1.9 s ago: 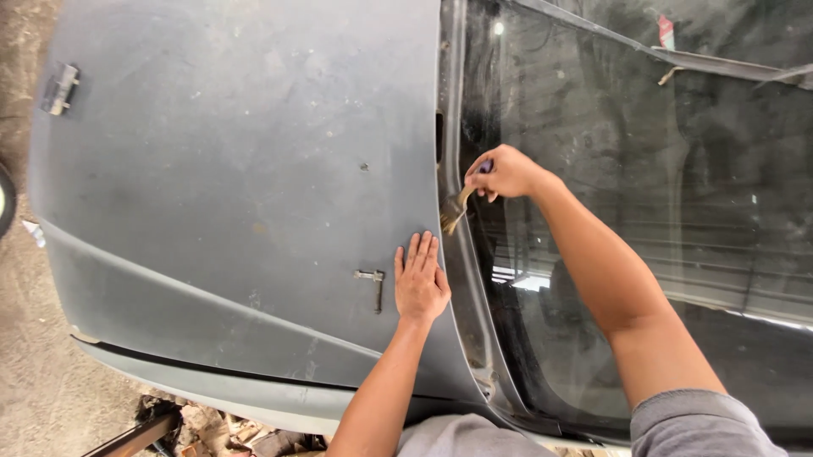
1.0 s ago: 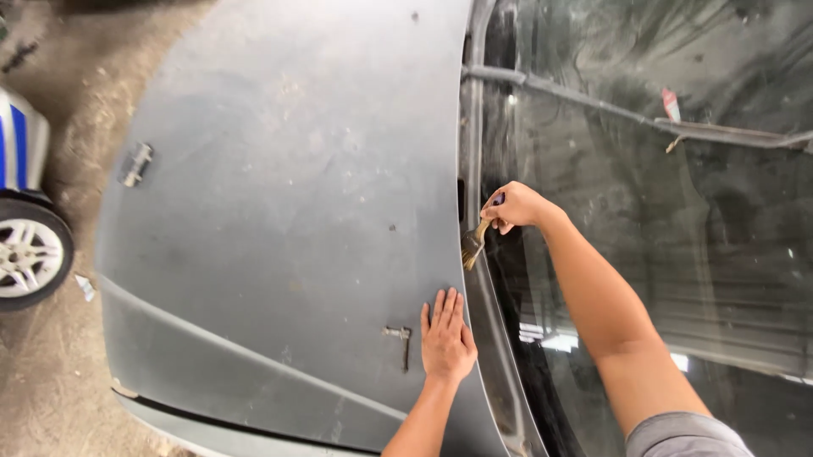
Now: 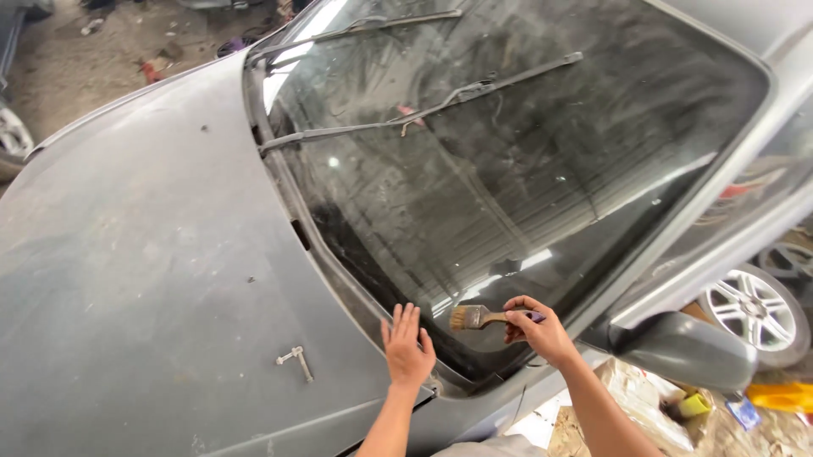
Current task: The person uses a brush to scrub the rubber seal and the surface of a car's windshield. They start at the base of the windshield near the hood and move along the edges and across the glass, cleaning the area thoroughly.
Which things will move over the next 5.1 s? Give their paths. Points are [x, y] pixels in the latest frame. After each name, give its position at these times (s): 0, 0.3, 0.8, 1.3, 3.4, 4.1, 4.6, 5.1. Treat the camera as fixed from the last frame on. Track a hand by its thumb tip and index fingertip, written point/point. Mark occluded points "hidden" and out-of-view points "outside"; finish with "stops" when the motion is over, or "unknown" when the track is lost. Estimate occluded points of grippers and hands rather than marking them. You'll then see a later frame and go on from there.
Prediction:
paintbrush with purple-tipped wooden handle: [490, 317] [531, 315] [531, 335] [516, 350] [564, 259] [585, 245] [583, 241] [582, 239]
windshield wiper arm and blade: [432, 110] [432, 110] [432, 110] [432, 110] [439, 135] [420, 199] [398, 236] [368, 252]
windshield wiper arm and blade: [353, 29] [353, 29] [353, 29] [353, 29] [371, 27] [350, 72] [321, 93] [302, 112]
left hand: [421, 329]/[417, 308] [476, 354]/[470, 323] [461, 381]/[457, 349] [446, 376]/[439, 349] [480, 119]/[479, 110] [471, 215]/[460, 204] [448, 265]/[437, 253] [428, 302]/[408, 293]
right hand: [508, 313]/[505, 312] [548, 324]/[539, 315] [545, 360]/[546, 342] [522, 374]/[529, 351] [570, 279]/[581, 273] [585, 269]/[599, 264] [585, 264]/[599, 260] [582, 261]/[596, 257]

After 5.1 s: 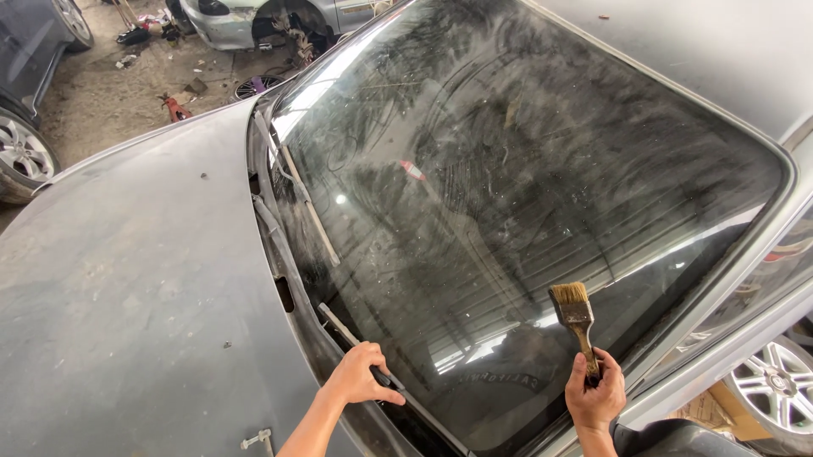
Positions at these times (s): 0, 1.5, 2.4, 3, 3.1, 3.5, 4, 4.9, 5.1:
paintbrush with purple-tipped wooden handle: [581, 330] [684, 301] [737, 275] outside outside outside [704, 47] [664, 9] [657, 12]
windshield wiper arm and blade: [340, 338] [262, 233] [262, 233] [262, 233] [262, 233] [262, 233] [262, 233] hidden hidden
windshield wiper arm and blade: [290, 175] [548, 5] stops
left hand: [403, 399]/[384, 382] [483, 401]/[482, 371] [658, 359]/[654, 298] [716, 302]/[703, 266] [716, 304]/[700, 268] [747, 283]/[751, 238] [759, 184]/[707, 139] [703, 121]/[669, 111] [693, 118]/[669, 110]
right hand: [580, 357]/[596, 352] [704, 327]/[708, 322] [761, 280]/[763, 279] outside outside outside [738, 18]/[738, 22] outside outside

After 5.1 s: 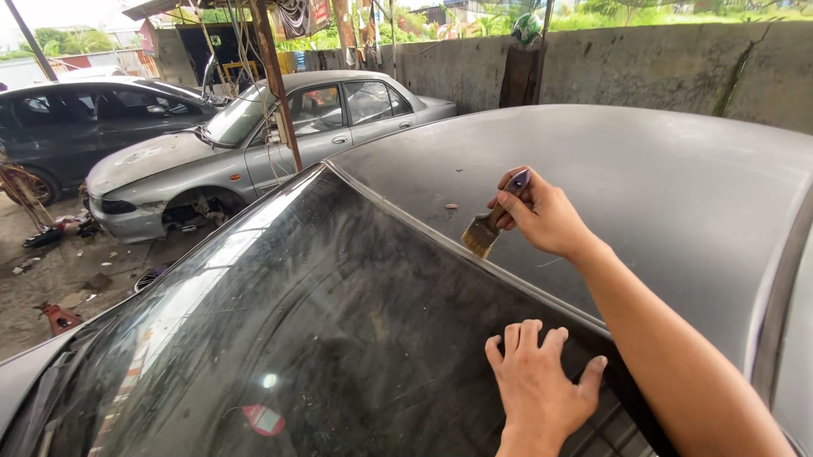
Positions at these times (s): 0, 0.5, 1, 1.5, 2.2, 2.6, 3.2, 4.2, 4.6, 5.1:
paintbrush with purple-tipped wooden handle: [493, 218] [539, 255] [506, 231] [536, 242] [521, 267] [497, 256] [521, 257] [479, 235] [492, 266] [472, 273]
left hand: [599, 363]/[562, 341] [568, 356]/[547, 339] [558, 356]/[544, 345] [557, 357]/[546, 352] [551, 353]/[542, 382] stops
right hand: [502, 194]/[502, 194] [505, 210]/[519, 227] [504, 201]/[506, 208] [522, 192]/[530, 210] [506, 220]/[517, 231] [499, 215]/[504, 230] [500, 216]/[516, 244] [487, 209]/[492, 230] [484, 210]/[494, 242] [465, 224]/[472, 246]

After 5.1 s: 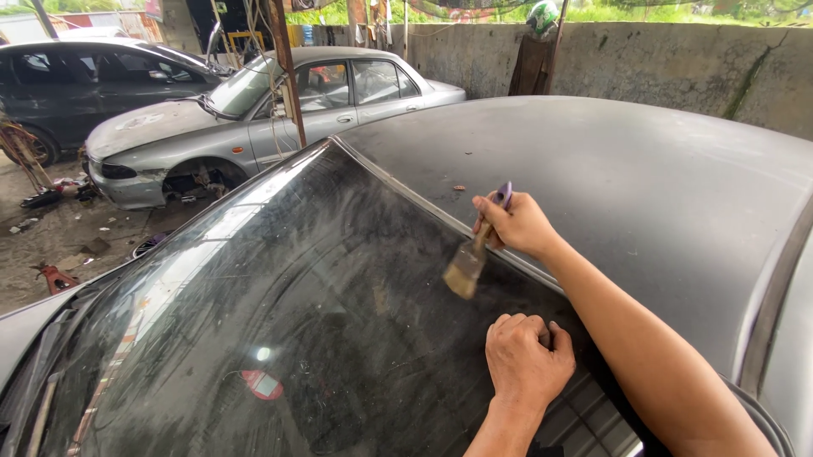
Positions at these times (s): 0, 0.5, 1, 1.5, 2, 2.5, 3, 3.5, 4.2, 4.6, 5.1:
paintbrush with purple-tipped wooden handle: [478, 246] [473, 261] [484, 260] [473, 263] [474, 238] [486, 258] [482, 245] [471, 259] [495, 290] [506, 293] [473, 262]
left hand: [549, 328]/[539, 354] [549, 329]/[539, 355] [552, 329]/[542, 354] [550, 327]/[541, 350] [461, 316]/[464, 327] [397, 319]/[423, 321] [404, 316]/[428, 321] [420, 314]/[435, 326] [417, 317]/[431, 323] [416, 315]/[433, 324] [407, 317]/[432, 325]
right hand: [474, 198]/[479, 220] [462, 211]/[470, 240] [465, 209]/[477, 242] [470, 214]/[476, 242] [497, 205]/[500, 196] [496, 212]/[498, 214] [494, 205]/[505, 208] [479, 225]/[502, 234] [500, 263]/[501, 254] [496, 258]/[502, 252] [486, 241]/[494, 239]

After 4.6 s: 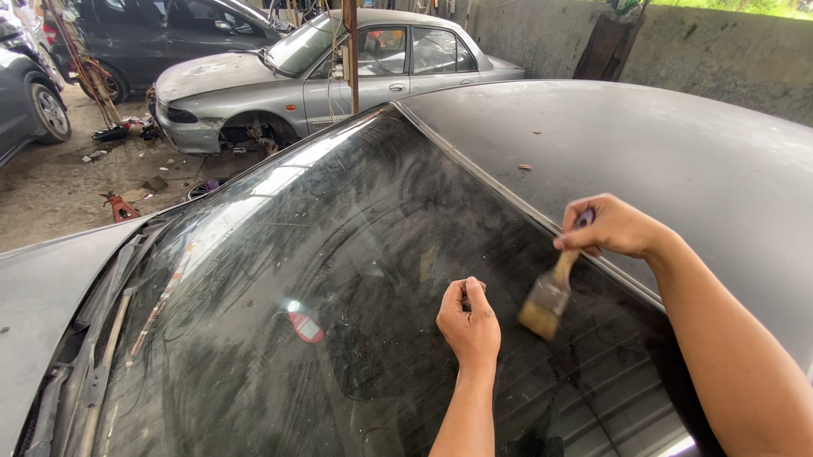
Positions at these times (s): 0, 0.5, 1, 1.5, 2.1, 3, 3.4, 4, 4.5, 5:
paintbrush with purple-tipped wooden handle: [559, 274] [530, 240] [524, 250] [524, 291] [513, 267] [533, 291] [524, 289] [514, 346] [528, 380] [537, 370]
left hand: [468, 281]/[482, 292] [459, 282]/[481, 293] [453, 281]/[479, 291] [447, 279]/[476, 289] [436, 283]/[467, 289] [400, 288]/[437, 290] [401, 287]/[439, 291] [425, 402]/[418, 386] [442, 453]/[413, 407] [439, 452]/[412, 407]
right hand: [555, 239]/[561, 234] [547, 221]/[555, 220] [536, 230]/[548, 226] [524, 248]/[532, 238] [523, 242]/[535, 234] [533, 252]/[547, 246] [528, 254]/[545, 247] [533, 333]/[571, 333] [556, 401]/[558, 378] [545, 397]/[545, 373]

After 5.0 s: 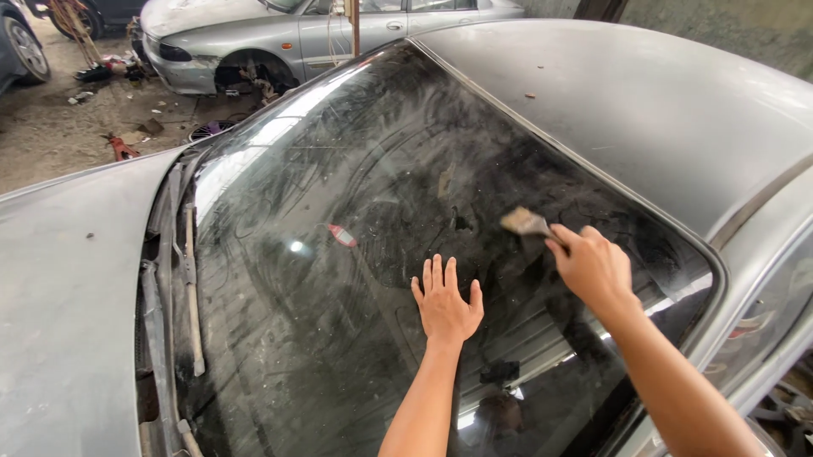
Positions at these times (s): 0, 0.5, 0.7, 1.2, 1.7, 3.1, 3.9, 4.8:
paintbrush with purple-tipped wooden handle: [542, 230] [530, 203] [520, 233] [543, 204] [569, 229] [569, 261] [593, 271] [664, 279]
left hand: [475, 283]/[454, 261] [478, 284]/[454, 258] [480, 284]/[456, 259] [482, 279]/[456, 258] [486, 288]/[457, 258] [544, 297]/[498, 268] [553, 292]/[503, 263] [530, 300]/[503, 264]
right hand: [547, 245]/[548, 233] [531, 227]/[529, 215] [533, 235]/[531, 224] [550, 208]/[549, 200] [574, 240]/[573, 228] [588, 265]/[578, 252] [609, 273]/[605, 265] [655, 309]/[663, 297]

